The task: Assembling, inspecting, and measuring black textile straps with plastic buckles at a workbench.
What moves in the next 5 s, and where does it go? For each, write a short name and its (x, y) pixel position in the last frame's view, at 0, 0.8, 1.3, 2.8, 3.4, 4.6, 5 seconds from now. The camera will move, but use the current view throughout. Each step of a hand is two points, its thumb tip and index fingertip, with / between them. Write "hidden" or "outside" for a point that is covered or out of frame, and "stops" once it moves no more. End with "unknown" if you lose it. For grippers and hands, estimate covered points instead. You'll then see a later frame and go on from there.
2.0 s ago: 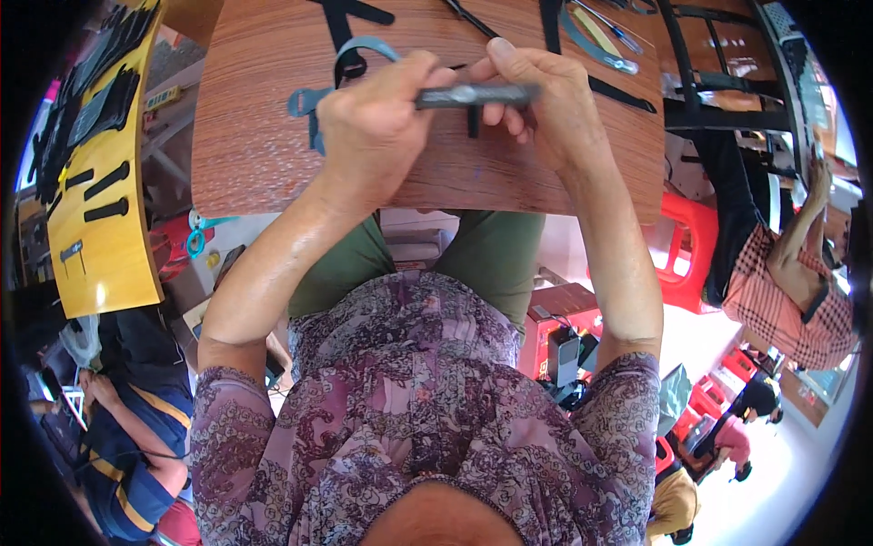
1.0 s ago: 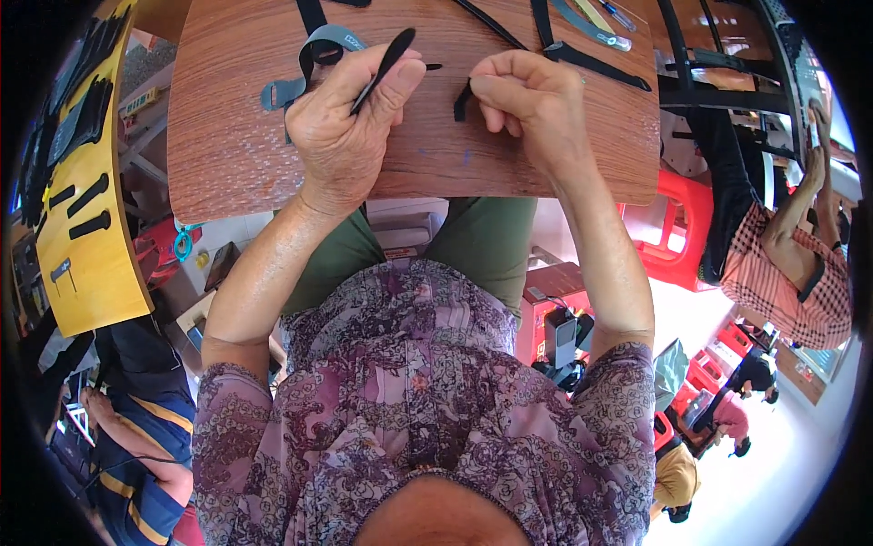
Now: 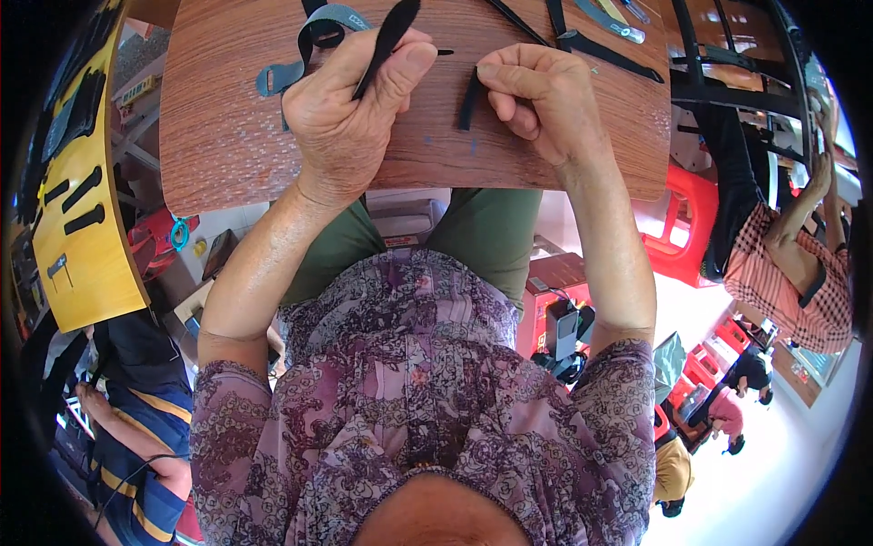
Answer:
gray Wrap-It logo strap: (368, 76) (373, 76) (380, 77) (382, 78) (385, 77) stops
right hand: (486, 69)/(482, 72) (472, 63)/(471, 66) (471, 65)/(467, 72) (482, 60)/(480, 63) (475, 59)/(474, 62) (472, 67)/(476, 68) (467, 73)/(479, 43)

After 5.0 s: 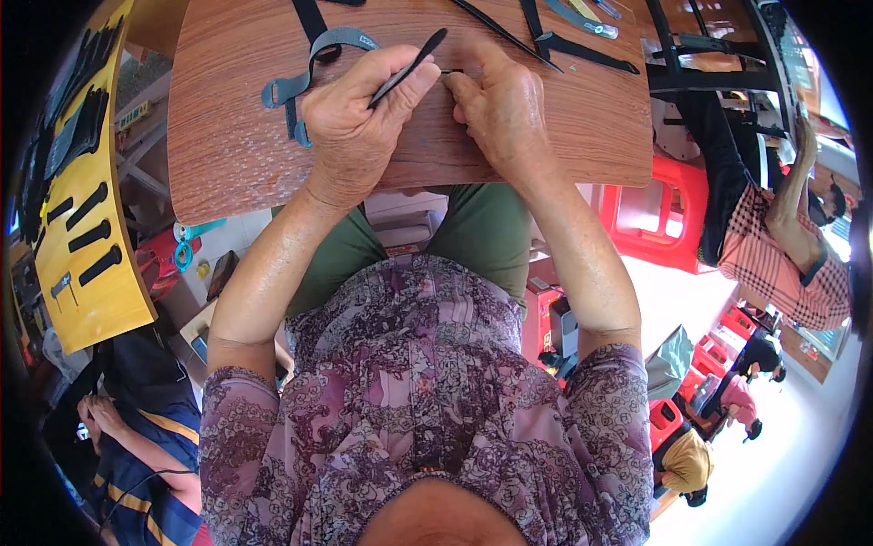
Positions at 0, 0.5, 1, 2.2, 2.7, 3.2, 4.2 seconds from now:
gray Wrap-It logo strap: (386, 89) (386, 98) (393, 104) (201, 100) (423, 255) (252, 161) (252, 153)
gray Wrap-It logo strap: (331, 35) (331, 35) (331, 35) (375, 31) (359, 38) (358, 44) (374, 78)
left hand: (429, 75)/(419, 64) (434, 80)/(423, 68) (432, 94)/(427, 76) (189, 49)/(283, 21) (476, 271)/(462, 246) (246, 156)/(258, 114) (247, 146)/(264, 105)
right hand: (455, 83)/(464, 53) (487, 72)/(482, 70) (482, 60)/(472, 52) (461, 51)/(452, 62) (454, 51)/(449, 64) (458, 56)/(453, 72) (480, 70)/(483, 85)

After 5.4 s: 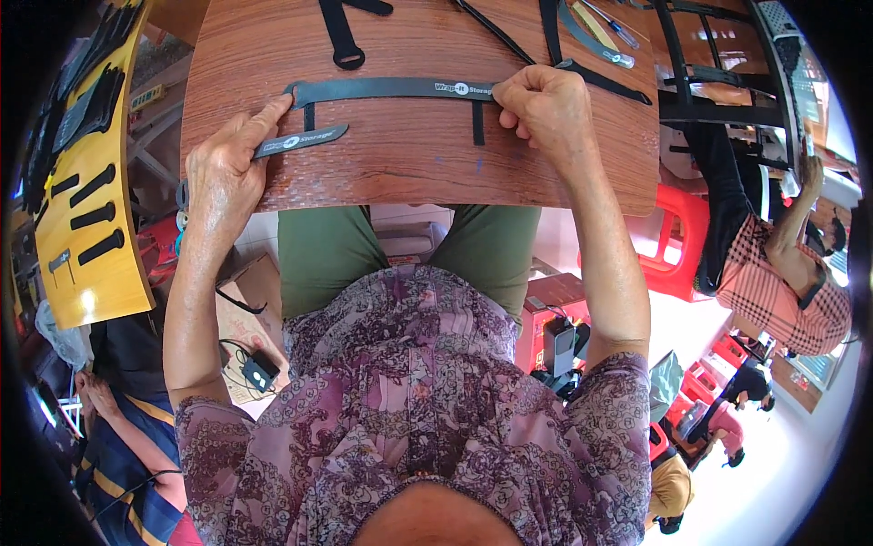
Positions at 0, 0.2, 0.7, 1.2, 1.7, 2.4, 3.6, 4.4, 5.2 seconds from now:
gray Wrap-It logo strap: (266, 149) (266, 149) (264, 149) (263, 148) (262, 147) (261, 144) (333, 171) (320, 161) (240, 104)
right hand: (506, 92)/(505, 104) (507, 93)/(505, 104) (508, 94)/(506, 105) (508, 92)/(505, 102) (508, 88)/(505, 100) (517, 94)/(523, 107) (405, 164)/(429, 85) (394, 165)/(415, 92) (495, 132)/(513, 86)

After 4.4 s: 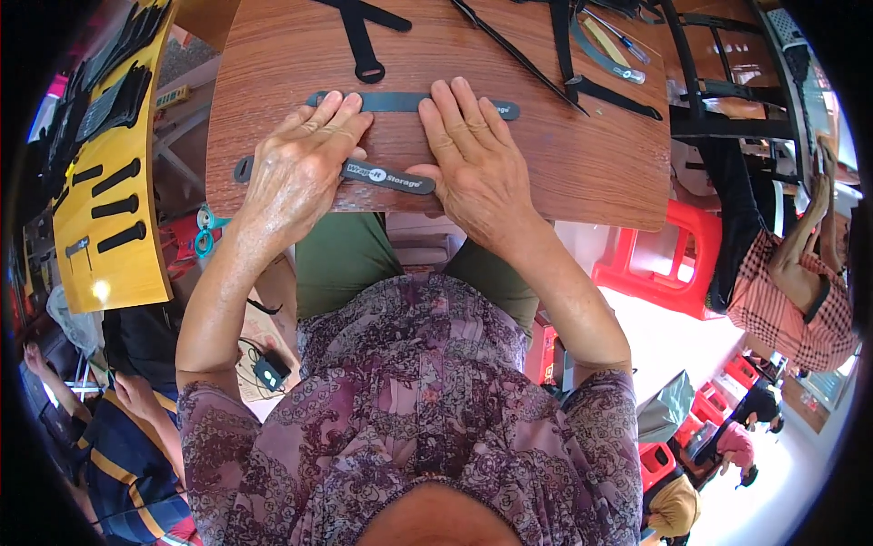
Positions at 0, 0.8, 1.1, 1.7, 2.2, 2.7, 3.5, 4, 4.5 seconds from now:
gray Wrap-It logo strap: (344, 169) (272, 112) (191, 184) (294, 198) (414, 260) (422, 205) (414, 125) (410, 112) (409, 109)
left hand: (346, 150)/(362, 112) (322, 110)/(329, 63) (168, 128)/(249, 122) (243, 134)/(314, 126) (428, 239)/(415, 242) (328, 216)/(328, 212) (315, 124)/(316, 135) (315, 111)/(314, 127) (315, 112)/(312, 128)
right hand: (413, 176)/(433, 108) (507, 147)/(525, 104) (499, 181)/(488, 158) (398, 253)/(381, 216) (471, 271)/(466, 248) (524, 202)/(516, 193) (519, 134)/(514, 130) (509, 118)/(505, 117) (508, 113)/(505, 117)

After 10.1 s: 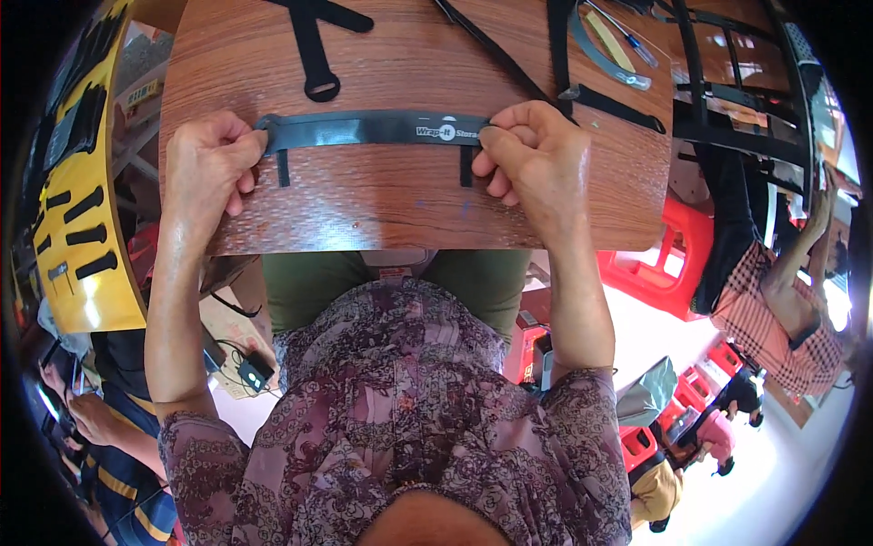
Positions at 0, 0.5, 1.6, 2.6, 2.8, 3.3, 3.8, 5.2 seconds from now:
gray Wrap-It logo strap: (375, 131) (377, 131) (377, 131) (380, 122) (386, 114) (364, 118) (391, 117) (391, 117)
long black strap: (505, 61) (505, 61) (505, 61) (505, 61) (505, 61) (505, 61) (505, 61) (480, 58)
left hand: (260, 134)/(256, 152) (261, 136)/(258, 152) (261, 131)/(257, 152) (259, 130)/(247, 139) (260, 126)/(246, 133) (302, 187)/(276, 116) (334, 208)/(318, 121) (425, 8)/outside
right hand: (490, 130)/(492, 130) (496, 133)/(495, 134) (492, 131)/(493, 129) (499, 130)/(504, 137) (504, 128)/(507, 139) (448, 162)/(453, 122) (427, 204)/(469, 133) (562, 118)/(570, 117)

